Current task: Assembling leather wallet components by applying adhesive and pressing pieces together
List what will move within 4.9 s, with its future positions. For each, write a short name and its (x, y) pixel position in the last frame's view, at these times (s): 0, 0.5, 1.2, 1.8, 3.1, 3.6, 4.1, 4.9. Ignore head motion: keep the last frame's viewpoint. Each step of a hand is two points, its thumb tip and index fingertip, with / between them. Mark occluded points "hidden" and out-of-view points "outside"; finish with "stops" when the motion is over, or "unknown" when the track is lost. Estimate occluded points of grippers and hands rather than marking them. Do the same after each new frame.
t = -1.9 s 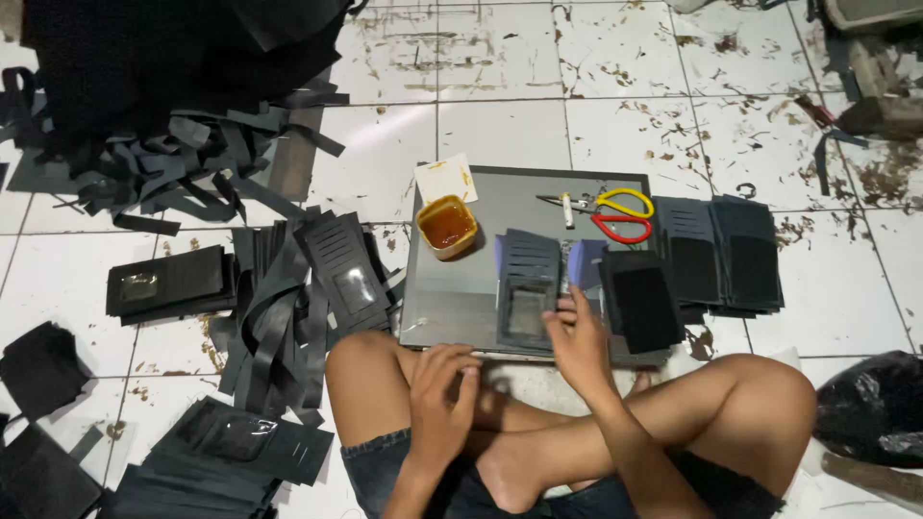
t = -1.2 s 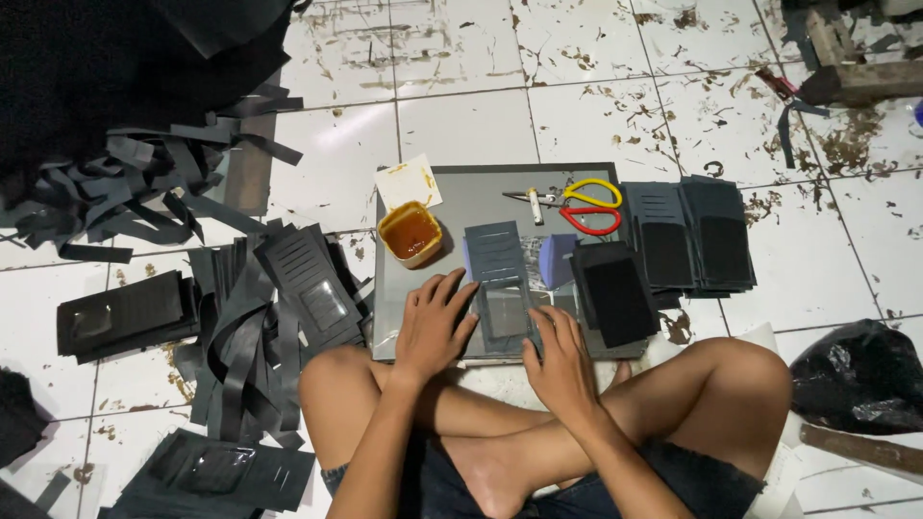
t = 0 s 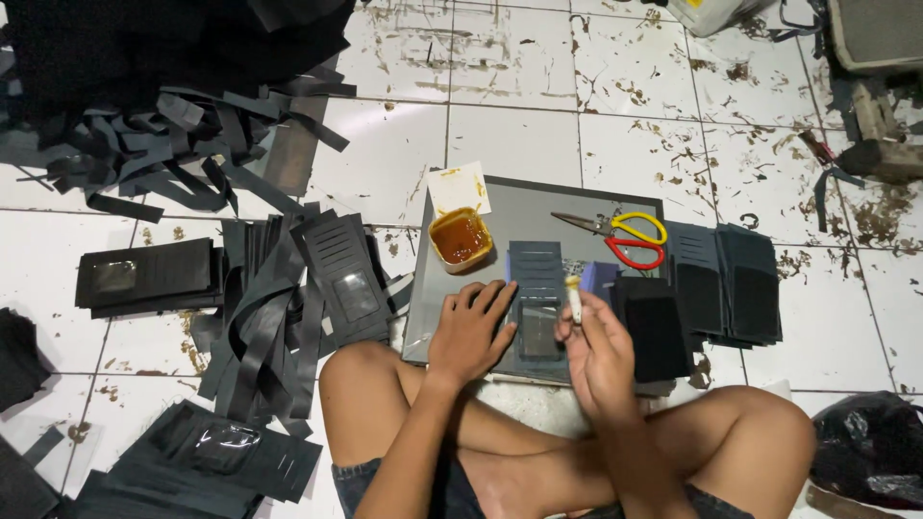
small white glue applicator: (574, 300) (554, 334) (448, 227) (475, 239) (576, 293) (535, 295) (528, 308) hidden
right hand: (586, 309)/(577, 293) (579, 340)/(570, 332) (448, 229)/(451, 221) (480, 231)/(478, 233) (575, 297)/(578, 290) (535, 299)/(535, 292) (533, 313)/(529, 307) (541, 380)/(537, 376)

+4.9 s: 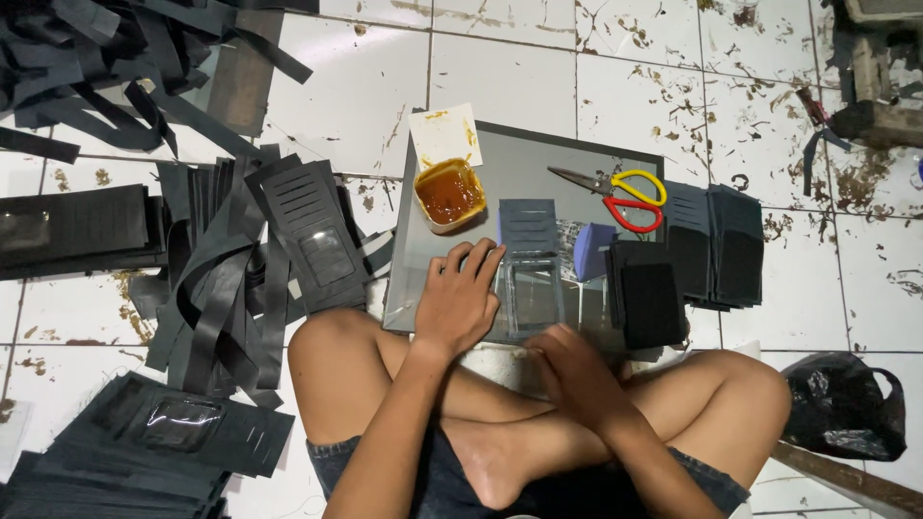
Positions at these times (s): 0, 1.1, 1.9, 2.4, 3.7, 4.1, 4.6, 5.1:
small white glue applicator: hidden (457, 189) (569, 256) (562, 279) (443, 196) (504, 260) (571, 331) (525, 344)
left hand: (486, 292)/(503, 248) (505, 295)/(499, 256) (502, 296)/(501, 251) (501, 296)/(501, 250) (504, 298)/(495, 269) (504, 298)/(497, 261) (502, 297)/(497, 252) (500, 298)/(496, 251)
right hand: (529, 353)/(523, 349) (466, 176)/(465, 175) (579, 258)/(576, 251) (566, 276)/(565, 274) (444, 191)/(448, 182) (469, 208)/(473, 206) (590, 340)/(590, 331) (530, 353)/(534, 347)

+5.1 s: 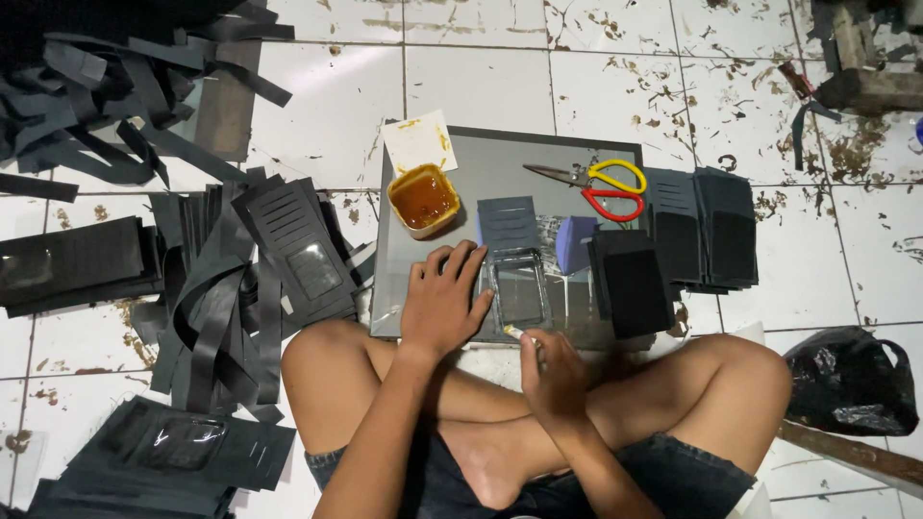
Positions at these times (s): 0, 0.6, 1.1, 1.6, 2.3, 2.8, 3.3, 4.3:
small white glue applicator: (519, 334) (522, 335) (528, 333) (540, 332) (558, 337) (562, 341) (576, 178) (583, 183)
right hand: (525, 343)/(528, 337) (527, 336)/(529, 335) (538, 336)/(539, 333) (546, 335)/(547, 333) (552, 338)/(555, 337) (567, 361)/(575, 351) (562, 194)/(569, 189) (557, 225)/(539, 205)

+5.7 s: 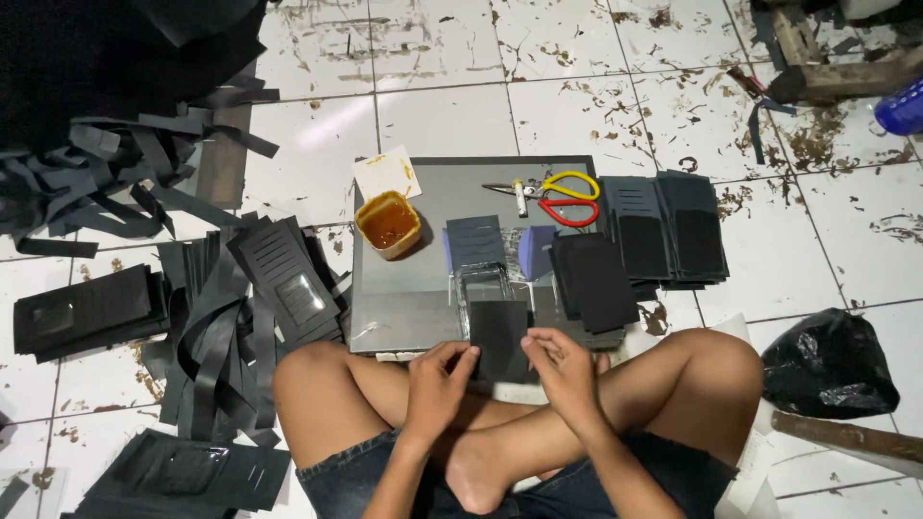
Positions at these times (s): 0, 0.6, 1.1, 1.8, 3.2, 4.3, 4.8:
black rectangular lining piece: (499, 340) (490, 316) stops
left hand: (473, 355)/(470, 349) (469, 325)/(463, 334) (471, 325)/(462, 338) (471, 326)/(462, 340) (461, 306)/(467, 285) (468, 309)/(465, 286) (474, 317)/(465, 286)
right hand: (528, 348)/(526, 337) (512, 311)/(514, 311) (512, 311)/(517, 315) (512, 309)/(519, 315) (501, 303)/(505, 278) (489, 380)/(468, 347) (483, 328)/(478, 288)

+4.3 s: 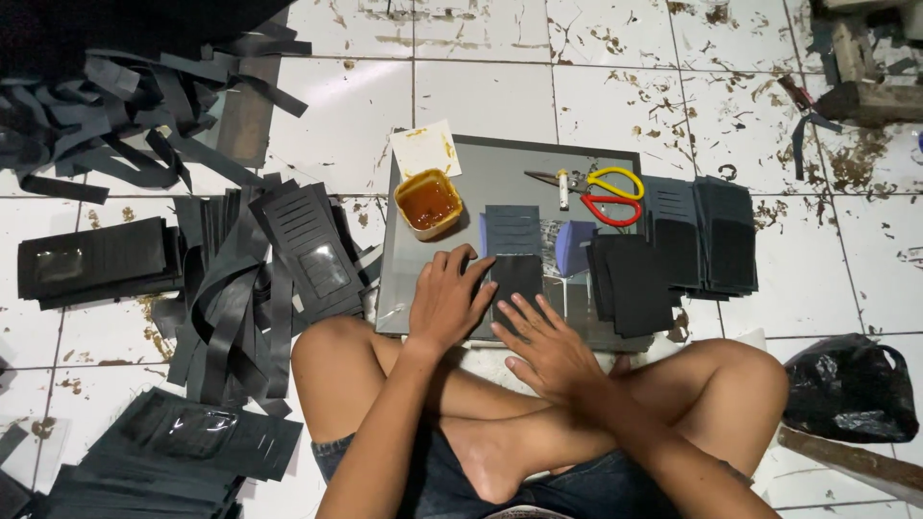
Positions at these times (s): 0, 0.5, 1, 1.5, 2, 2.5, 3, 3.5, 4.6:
left hand: (492, 286)/(490, 262) (498, 295)/(491, 262) (497, 295)/(489, 262) (487, 283)/(491, 263) (498, 292)/(490, 264) (500, 291)/(490, 262) (492, 282)/(490, 256) (514, 286)/(532, 246) (507, 289)/(526, 254)
right hand: (508, 360)/(489, 325) (506, 307)/(505, 265) (529, 300)/(533, 261) (517, 313)/(507, 279) (524, 354)/(509, 322) (535, 355)/(521, 327) (534, 304)/(539, 276) (535, 296)/(535, 269) (544, 357)/(530, 320)

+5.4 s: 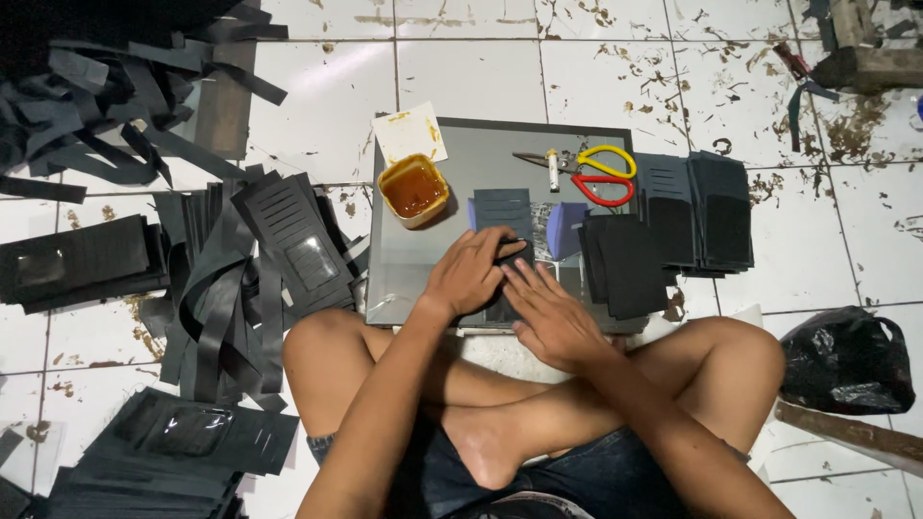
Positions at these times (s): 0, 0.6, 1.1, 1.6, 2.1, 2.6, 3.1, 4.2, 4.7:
dark wallet panel with card slots and window: (505, 238) (505, 238) (505, 238) (505, 238) (505, 238) (505, 238) (507, 252) (610, 383) (732, 280)
black rectangular lining piece: (508, 281) (508, 281) (508, 281) (508, 281) (508, 281) (508, 281) (508, 277) (620, 399) (740, 287)
left hand: (492, 271)/(514, 237) (493, 270)/(511, 240) (492, 268)/(507, 239) (467, 269)/(478, 235) (459, 271)/(472, 227) (456, 281)/(457, 232) (461, 274)/(448, 240) (475, 278)/(481, 251) (485, 276)/(486, 257)
right hand: (514, 324)/(501, 284) (504, 345)/(488, 307) (502, 379)/(485, 336) (540, 372)/(536, 345) (529, 321)/(526, 298) (534, 313)/(549, 275) (548, 276)/(550, 264) (625, 390)/(614, 362) (750, 288)/(741, 266)

